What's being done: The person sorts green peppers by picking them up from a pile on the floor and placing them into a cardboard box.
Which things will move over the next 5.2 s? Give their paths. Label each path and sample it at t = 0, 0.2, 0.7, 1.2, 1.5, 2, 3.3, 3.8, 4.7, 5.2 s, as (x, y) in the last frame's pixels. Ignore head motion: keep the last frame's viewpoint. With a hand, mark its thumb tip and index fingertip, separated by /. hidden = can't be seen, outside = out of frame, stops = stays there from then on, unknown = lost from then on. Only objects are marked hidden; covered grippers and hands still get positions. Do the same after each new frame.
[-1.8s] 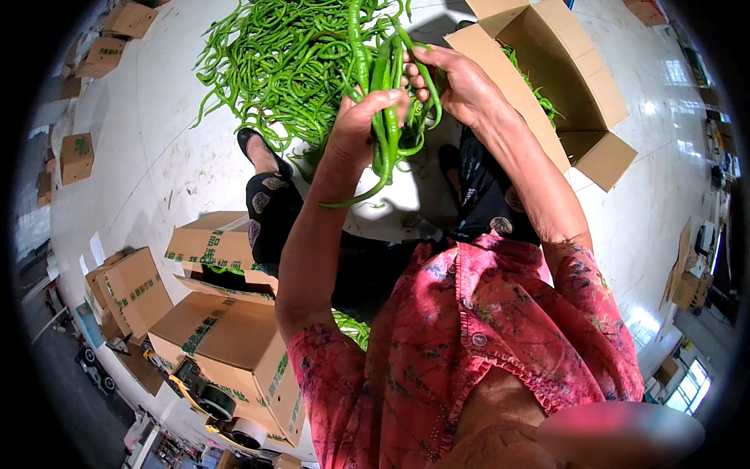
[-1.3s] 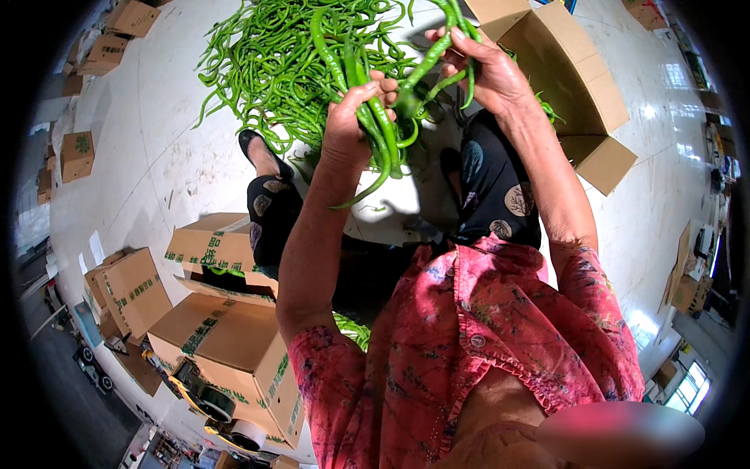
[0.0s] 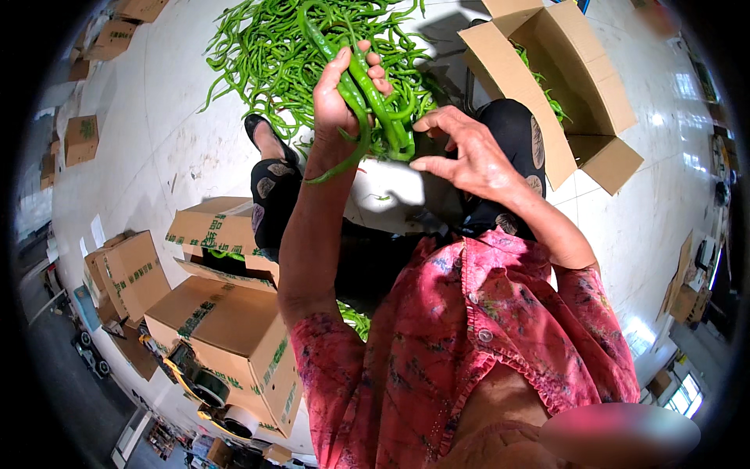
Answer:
bunch of long green peppers: (357, 91) (352, 93) (350, 90) (345, 92) (334, 94) (349, 95) (305, 89) (332, 88) (360, 82) (393, 86)
few curved green peppers: hidden (392, 134) (407, 140) (472, 99) (484, 90) (396, 118) (462, 74) (592, 53) hidden hidden
left hand: (339, 52)/(367, 44) (325, 51)/(353, 43) (333, 50)/(364, 36) (327, 58)/(354, 39) (314, 59)/(336, 44) (333, 61)/(358, 57) (281, 56)/(305, 36) (317, 58)/(338, 46) (373, 76)/(376, 57) (407, 82)/(420, 81)
right hand: (420, 164)/(424, 130) (402, 165)/(409, 132) (418, 119)/(407, 120) (478, 90)/(472, 96) (498, 80)/(486, 78) (382, 151)/(376, 143) (481, 60)/(458, 47) (584, 65)/(585, 56) (503, 66)/(496, 55) (409, 40)/(406, 45)

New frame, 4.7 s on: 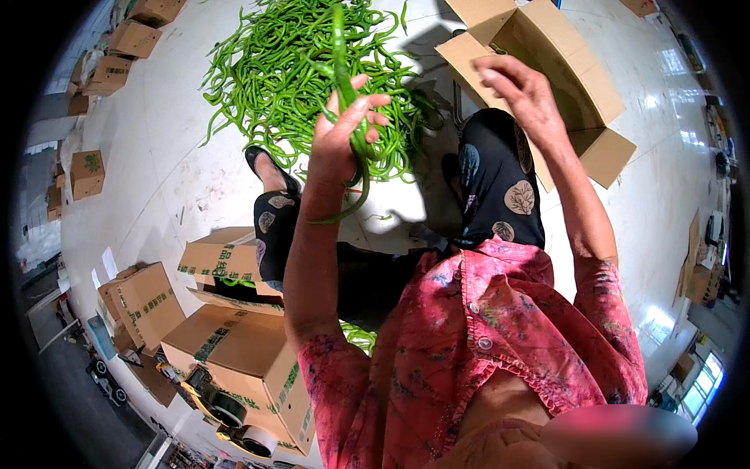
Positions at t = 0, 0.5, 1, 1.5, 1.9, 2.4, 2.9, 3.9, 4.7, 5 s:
bunch of long green peppers: (349, 108) (380, 110) (368, 114) (372, 114) (375, 109) (322, 111) (406, 95) (409, 97) (395, 107) (369, 117)
left hand: (361, 102)/(363, 82) (393, 103)/(406, 101) (360, 94)/(386, 88) (357, 92)/(380, 85) (362, 96)/(371, 90) (314, 96)/(325, 85) (398, 116)/(406, 112) (296, 100)/(321, 76) (332, 96)/(354, 95) (372, 105)/(379, 96)
right hand: (483, 75)/(476, 66) (390, 63)/(388, 68) (402, 95)/(396, 92) (384, 120)/(383, 121) (409, 108)/(409, 108) (424, 103)/(419, 105) (418, 69)/(408, 71) (411, 93)/(386, 90) (382, 120)/(384, 104) (382, 142)/(379, 107)

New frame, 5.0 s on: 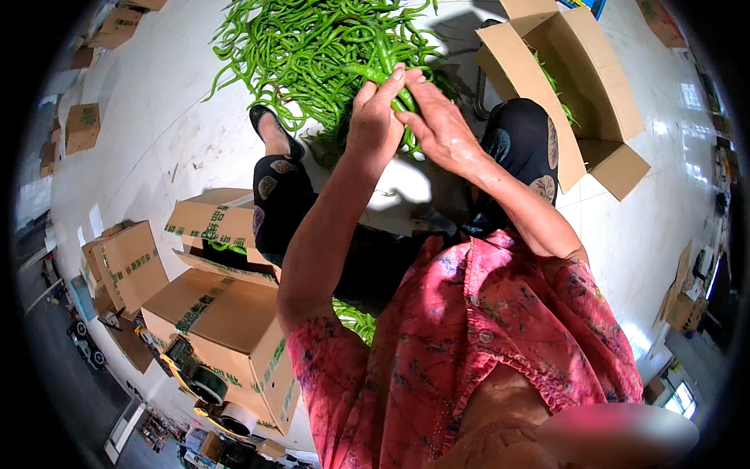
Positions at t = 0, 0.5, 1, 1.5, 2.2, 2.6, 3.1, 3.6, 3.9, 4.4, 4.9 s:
bunch of long green peppers: (393, 88) (417, 83) (400, 83) (404, 82) (401, 44) (600, 47) hidden hidden hidden hidden hidden
handful of curly green peppers: hidden hidden hidden hidden hidden hidden hidden hidden hidden (321, 84) (322, 55)
left hand: (398, 76)/(405, 68) (400, 75)/(397, 58) (388, 65)/(389, 52) (372, 51)/(365, 45) (385, 66)/(395, 54) (335, 67)/(357, 65) (351, 122)/(351, 123) (334, 108)/(315, 109) (329, 94)/(309, 108) (322, 84)/(305, 88) (326, 48)/(316, 52)
right hand: (403, 116)/(406, 78) (414, 83)/(410, 63) (402, 81)/(395, 64) (430, 39)/(419, 33) (410, 78)/(407, 50) (603, 39)/(604, 24) (502, 71)/(495, 49) (448, 152)/(434, 141) (448, 164)/(427, 143) (445, 168)/(419, 147) (443, 151)/(422, 132)

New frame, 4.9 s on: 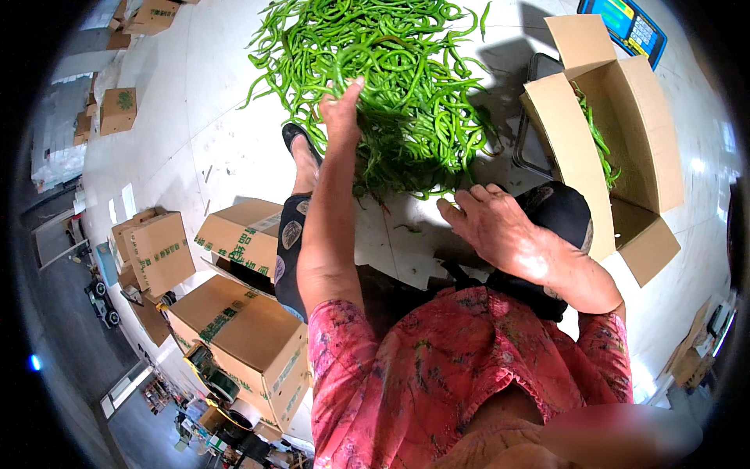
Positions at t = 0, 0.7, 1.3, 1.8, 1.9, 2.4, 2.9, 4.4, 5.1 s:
handful of curly green peppers: (357, 88) (330, 117) (361, 150) (336, 182) (335, 184) (353, 174) (412, 164) (417, 183) (439, 182)
long green pepper: hidden (422, 116) (420, 155) (518, 116) (501, 125) (504, 119) (448, 138) hidden hidden
left hand: (361, 81)/(352, 83) (277, 83)/(297, 69) (296, 109)/(341, 95) (262, 144)/(315, 120) (260, 146)/(312, 121) (284, 118)/(339, 106) (386, 108)/(414, 109) (375, 112)/(408, 103) (412, 135)/(440, 100)
right hand: (469, 228)/(451, 206) (459, 180)/(469, 173) (448, 156)/(444, 134) (502, 112)/(485, 117) (485, 129)/(467, 129) (471, 138)/(468, 127) (433, 178)/(433, 170) (436, 198)/(424, 197) (453, 193)/(448, 188)

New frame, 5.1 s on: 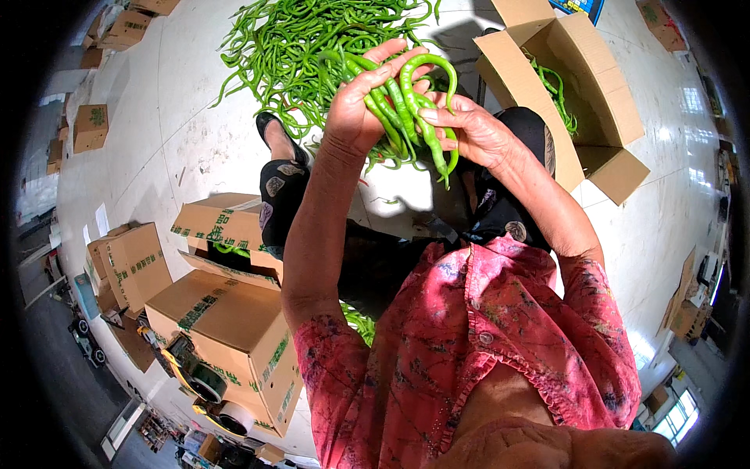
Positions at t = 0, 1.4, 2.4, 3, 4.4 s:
handful of curly green peppers: (410, 106) (429, 99) (477, 86) (583, 63) hidden
left hand: (383, 64)/(403, 43) (391, 72)/(379, 57) (438, 107)/(436, 84) (333, 70)/(341, 60) (360, 144)/(335, 151)
right hand: (423, 112)/(418, 112) (421, 106)/(423, 86) (470, 66)/(445, 59) (576, 30)/(567, 18) (466, 39)/(453, 45)

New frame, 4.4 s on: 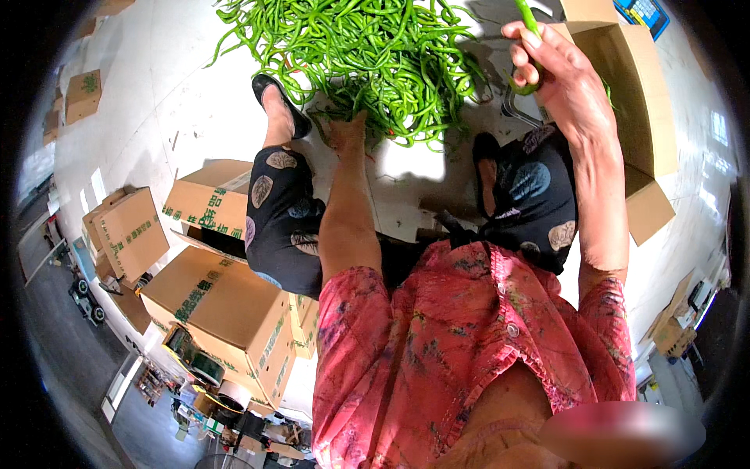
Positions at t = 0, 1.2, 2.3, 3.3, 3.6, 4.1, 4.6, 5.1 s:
slender green pepper: (530, 33) (513, 20) (503, 8) (538, 24) (527, 12) outside (617, 36) hidden
bunch of green peppers with a red one: hidden (354, 94) (342, 4) (380, 35) (429, 109) (478, 166) (471, 162) (379, 78)
left hand: (366, 115)/(337, 120) (363, 107)/(341, 109) outside outside (435, 97)/(450, 11) (500, 177)/(521, 122) (482, 150)/(507, 90) (336, 19)/outside
right hand: (527, 33)/(504, 33) (525, 64)/(500, 59) (498, 25)/(486, 29) (532, 22)/(522, 24) outside outside (626, 7)/outside (609, 97)/(604, 78)

